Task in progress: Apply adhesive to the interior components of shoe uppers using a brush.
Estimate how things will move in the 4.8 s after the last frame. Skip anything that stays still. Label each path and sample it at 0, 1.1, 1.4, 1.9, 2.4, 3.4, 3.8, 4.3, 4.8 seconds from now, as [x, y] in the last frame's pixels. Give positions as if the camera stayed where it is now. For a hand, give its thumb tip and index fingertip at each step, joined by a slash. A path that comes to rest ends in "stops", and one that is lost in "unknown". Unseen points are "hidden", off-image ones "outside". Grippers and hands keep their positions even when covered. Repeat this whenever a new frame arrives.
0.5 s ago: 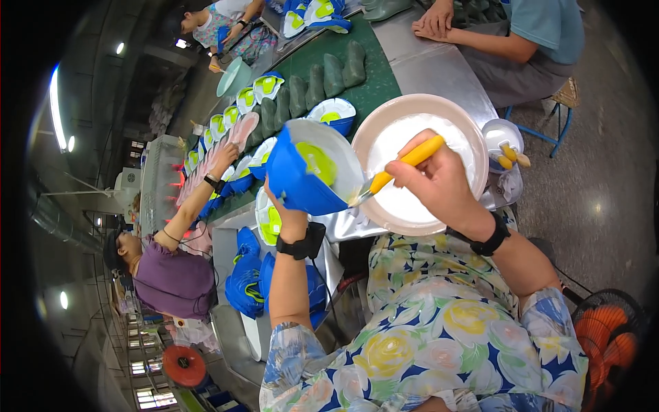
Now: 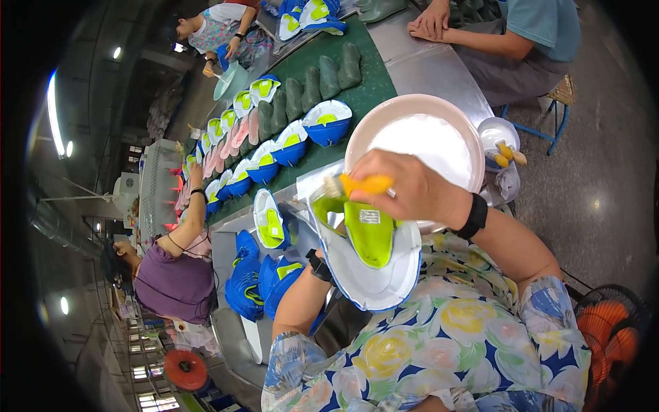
yellow-handled brush: [358, 185] [384, 189] [402, 189] [414, 192] [423, 193] [412, 201] [419, 203] [407, 211] [422, 173]
blue shoe upper with green lining: [366, 245] [345, 222] [340, 216] [247, 203] [266, 207] stops
stack of blue shoe uppers: [282, 285] [282, 285] [282, 285] [282, 285] [282, 285] [272, 294] [263, 285] [253, 273] [249, 266]
blue shoe upper with green lining: hidden hidden hidden hidden hidden hidden hidden [289, 269] [247, 294]
right hand: [357, 197]/[363, 178] [388, 200]/[381, 187] [401, 190]/[405, 180] [416, 182]/[420, 175] [425, 179]/[426, 172] [412, 191]/[414, 183] [419, 192]/[422, 185] [407, 201]/[409, 192] [422, 169]/[425, 162]

